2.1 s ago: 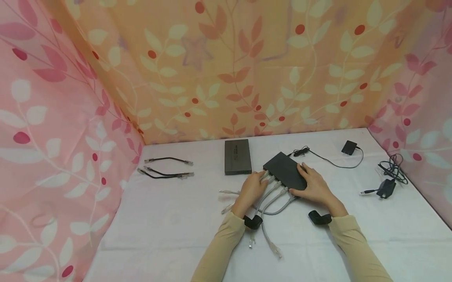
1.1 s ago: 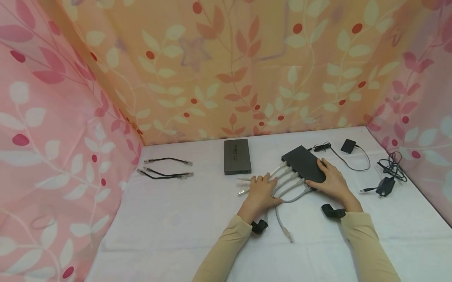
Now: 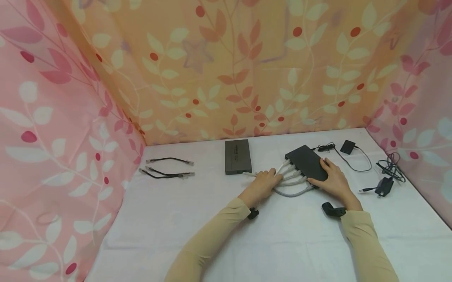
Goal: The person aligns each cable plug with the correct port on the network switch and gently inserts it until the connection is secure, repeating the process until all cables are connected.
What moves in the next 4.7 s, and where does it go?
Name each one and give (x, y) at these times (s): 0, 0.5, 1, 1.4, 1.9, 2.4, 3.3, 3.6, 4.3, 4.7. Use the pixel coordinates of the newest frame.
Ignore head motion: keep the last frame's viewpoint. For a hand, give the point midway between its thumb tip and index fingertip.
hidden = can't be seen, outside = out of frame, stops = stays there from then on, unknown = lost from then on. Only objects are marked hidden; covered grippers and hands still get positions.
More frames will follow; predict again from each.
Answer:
black network switch: (307, 162) (308, 159) (310, 153) (310, 148) (312, 145) stops
bunch of grey ethernet cables: (282, 179) (283, 170) (281, 162) (281, 156) (283, 151) (282, 149) (277, 150) stops
left hand: (277, 182) (276, 171) (275, 160) (276, 153) (276, 150) (275, 151) (257, 155) (248, 155) (241, 157) (232, 159)

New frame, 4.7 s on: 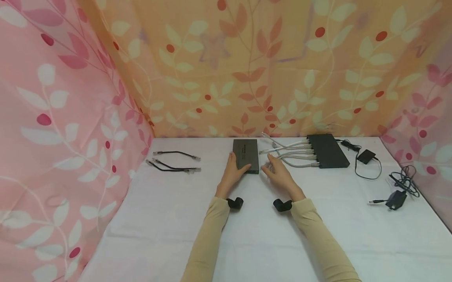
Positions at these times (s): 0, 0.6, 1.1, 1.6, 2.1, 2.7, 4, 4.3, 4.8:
grey network switch: (246, 157) (246, 156) (245, 158) (244, 163) (243, 169) (245, 174) (242, 175) stops
left hand: (240, 158) (235, 160) (234, 162) (233, 166) (232, 168) (238, 165) (246, 166) stops
right hand: (265, 161) (254, 166) (253, 171) (252, 177) (251, 185) (250, 194) (267, 178) (271, 175) (268, 169)

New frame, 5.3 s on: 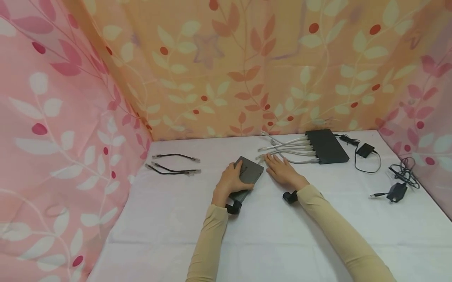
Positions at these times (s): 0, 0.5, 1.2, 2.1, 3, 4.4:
black power adapter with tangled cord: (399, 184) (399, 184) (399, 184) (399, 184) (400, 183) (379, 182)
right hand: (266, 163) (267, 165) (294, 165) (346, 180) (369, 196) (338, 173)

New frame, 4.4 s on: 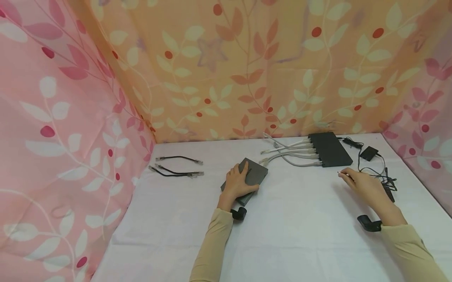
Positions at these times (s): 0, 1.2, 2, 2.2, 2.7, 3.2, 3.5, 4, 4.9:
black power adapter with tangled cord: (383, 186) (349, 189) (339, 189) (336, 188) stops
right hand: (341, 176) (288, 175) (271, 181) (269, 181) (268, 180) (267, 180) stops

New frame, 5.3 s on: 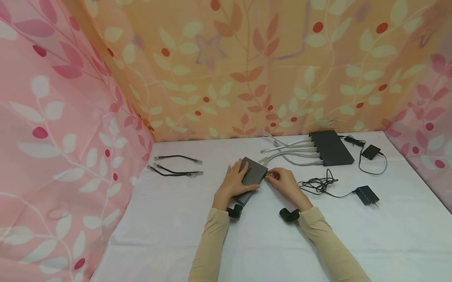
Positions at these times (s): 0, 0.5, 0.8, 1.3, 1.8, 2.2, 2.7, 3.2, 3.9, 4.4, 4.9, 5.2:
grey network switch: (246, 181) (246, 181) (246, 181) (245, 181) (246, 182) (246, 183) (248, 185) (254, 187) (262, 188) stops
left hand: (252, 174) (244, 173) (241, 171) (241, 170) (242, 172) (241, 174) (243, 173) (245, 172) (245, 180) (253, 180) stops
right hand: (267, 176) (259, 174) (245, 188) (238, 196) (240, 197) (243, 200) (250, 202) (261, 204) (274, 201) (285, 195) (277, 198) (267, 198)

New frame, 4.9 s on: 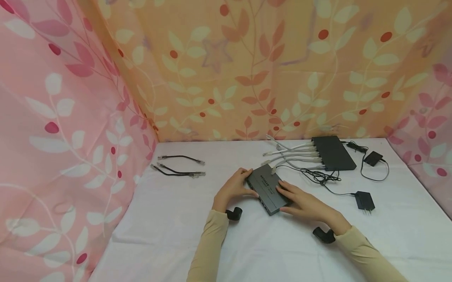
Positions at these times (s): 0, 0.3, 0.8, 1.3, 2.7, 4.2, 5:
short black ethernet cable: (176, 172) (176, 172) (176, 172) (176, 172) (176, 172) (179, 166) (190, 177)
left hand: (255, 182) (254, 181) (250, 178) (250, 177) (202, 172) (197, 158) (212, 160)
right hand: (279, 200) (269, 200) stops

